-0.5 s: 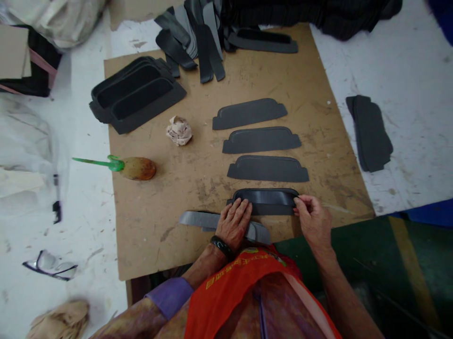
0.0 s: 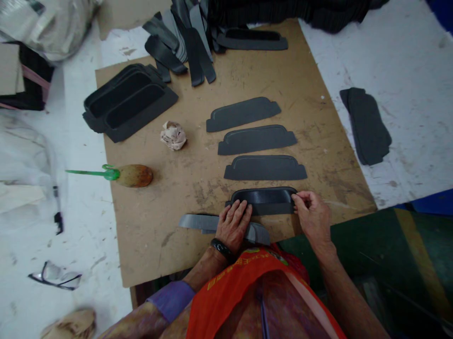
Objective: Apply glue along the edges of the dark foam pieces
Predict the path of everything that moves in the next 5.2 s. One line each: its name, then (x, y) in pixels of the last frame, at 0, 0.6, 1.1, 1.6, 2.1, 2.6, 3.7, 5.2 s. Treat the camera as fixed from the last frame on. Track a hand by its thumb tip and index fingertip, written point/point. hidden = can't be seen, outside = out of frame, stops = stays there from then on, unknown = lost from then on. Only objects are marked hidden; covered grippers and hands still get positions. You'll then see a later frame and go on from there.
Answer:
bunch of black and grey strips: (224, 227) (223, 226) (224, 228) (221, 223) (220, 223) (220, 222) (208, 242) (205, 238)
left hand: (247, 227)/(251, 207) (242, 223)/(249, 205) (243, 223)/(250, 206) (241, 221)/(251, 205) (239, 222)/(249, 206) (238, 224)/(250, 207) (229, 241)/(234, 220) (227, 245)/(230, 223)
right hand: (295, 196)/(296, 197) (295, 194)/(295, 196) (295, 195)/(294, 196) (274, 195)/(293, 191) (287, 195)/(294, 194) (296, 196)/(294, 194) (272, 213)/(260, 195) (269, 210)/(256, 194)

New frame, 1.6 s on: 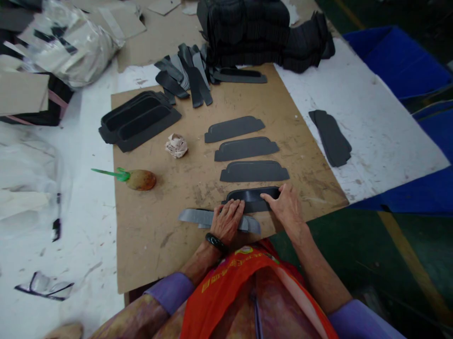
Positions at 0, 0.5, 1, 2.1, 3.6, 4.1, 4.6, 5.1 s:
bunch of black and grey strips: (218, 220) (217, 221) (218, 220) (207, 236) (204, 234) (198, 235) (206, 239) (206, 210)
left hand: (236, 218)/(244, 203) (235, 220)/(243, 205) (233, 221)/(243, 206) (225, 235)/(230, 216) (224, 240)/(227, 220) (208, 218)/(223, 214) (223, 219)/(231, 221) (218, 205)/(217, 213)
right hand: (264, 194)/(280, 190) (275, 193)/(281, 193) (282, 194)/(281, 193) (263, 209)/(252, 195) (260, 207)/(249, 193) (265, 200)/(259, 194) (229, 210)/(232, 215) (266, 163)/(263, 163)

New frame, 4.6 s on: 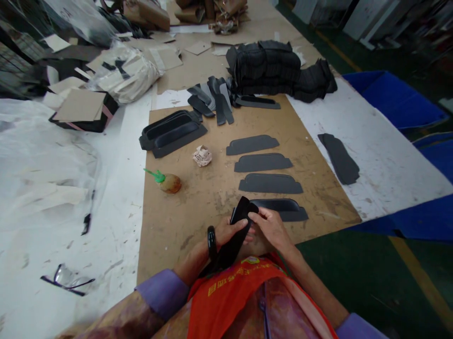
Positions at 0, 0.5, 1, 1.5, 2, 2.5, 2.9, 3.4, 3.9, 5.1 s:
bunch of black and grey strips: (231, 239) (230, 213) (234, 201) (232, 199) stops
glossy black strip: hidden (294, 191) (268, 186) stops
left hand: (249, 221)/(252, 225) (242, 209)/(240, 217) (249, 197)/(255, 190) (246, 194)/(253, 184) (246, 192)/(252, 182) (243, 192)/(252, 182) stops
right hand: (253, 213)/(254, 219) (287, 173)/(283, 174) (256, 177)/(256, 178) (254, 176)/(255, 178) (254, 176)/(256, 176) (291, 179)/(291, 180) stops

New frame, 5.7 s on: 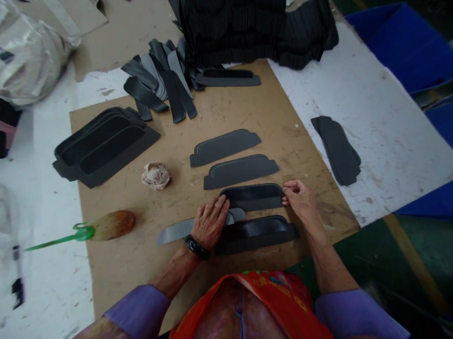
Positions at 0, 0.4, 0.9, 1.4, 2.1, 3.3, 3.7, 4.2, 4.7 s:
bunch of black and grey strips: (200, 226) (203, 225) (202, 225) (216, 218) (208, 218) (190, 227) (197, 215) (215, 205) (203, 253)
glossy black strip: (253, 193) (250, 194) (251, 194) (251, 194) (251, 194) (251, 192) (270, 192) (270, 195) (270, 214)
dark grey notched foam piece: (253, 199) (253, 199) (253, 199) (253, 199) (253, 199) (252, 199) (269, 199) (269, 203) (270, 225)
left hand: (220, 216)/(230, 202) (222, 216)/(230, 203) (220, 218)/(229, 203) (232, 214)/(243, 200) (223, 215)/(237, 199) (210, 220)/(216, 204) (209, 206)/(213, 206) (231, 198)/(230, 198) (224, 229)/(221, 232)
right hand: (284, 187)/(286, 185) (268, 204)/(264, 190) (250, 210)/(250, 191) (256, 209)/(250, 191) (275, 202)/(265, 195) (286, 198)/(278, 194) (298, 197)/(299, 191) (297, 207)/(300, 203) (305, 224)/(305, 216)

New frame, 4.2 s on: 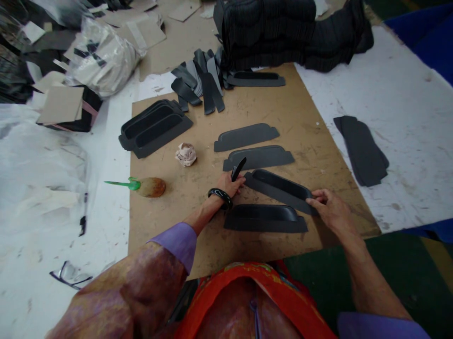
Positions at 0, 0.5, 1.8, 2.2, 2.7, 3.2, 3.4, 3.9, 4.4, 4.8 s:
bunch of black and grey strips: (230, 184) (215, 216) (210, 232) (219, 250) (215, 243) (214, 198) (214, 199) (207, 198) (206, 190) (205, 190)
glossy black strip: (282, 186) (279, 200) (271, 210) stops
glossy black strip: hidden hidden hidden hidden (261, 200) (261, 199) (258, 175) (252, 154) stops
dark grey notched foam piece: (280, 191) (278, 208) (271, 216) (268, 220) stops
left hand: (244, 179)/(244, 180) (236, 200)/(233, 204) (231, 220)/(239, 211) (247, 228)/(252, 232) (247, 229)/(252, 235) (239, 177)/(238, 185) (229, 174)/(235, 176) (231, 182)/(236, 172) (231, 178)/(238, 168) (232, 178)/(238, 167)
right hand: (308, 199)/(312, 196) (314, 212)/(316, 207) (284, 229)/(273, 219) (276, 218)/(274, 210) (286, 182)/(289, 185) (244, 182)/(242, 182) (247, 167)/(246, 171) (238, 154)/(241, 157) stops

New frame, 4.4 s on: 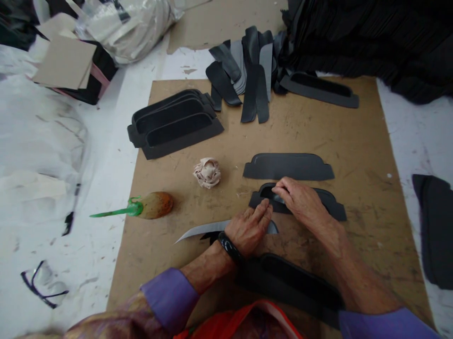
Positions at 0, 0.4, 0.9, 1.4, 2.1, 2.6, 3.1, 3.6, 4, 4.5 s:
bunch of black and grey strips: (225, 229) (222, 226) (221, 225) (222, 221) stops
left hand: (262, 222)/(272, 209) (261, 220)/(271, 206) (257, 219)/(270, 203) (251, 216)/(268, 202) (248, 214)/(268, 200) (250, 215)/(270, 199) (250, 214)/(268, 199) (251, 215)/(271, 198) (251, 214)/(273, 196) (251, 214)/(269, 197)
right hand: (275, 190)/(278, 193) (275, 189)/(279, 192) (306, 200)/(310, 192) (329, 203)/(329, 202) (330, 198)/(332, 200) (333, 197)/(331, 202) (331, 197)/(329, 203) (329, 197)/(329, 203) (332, 197)/(337, 202) unknown

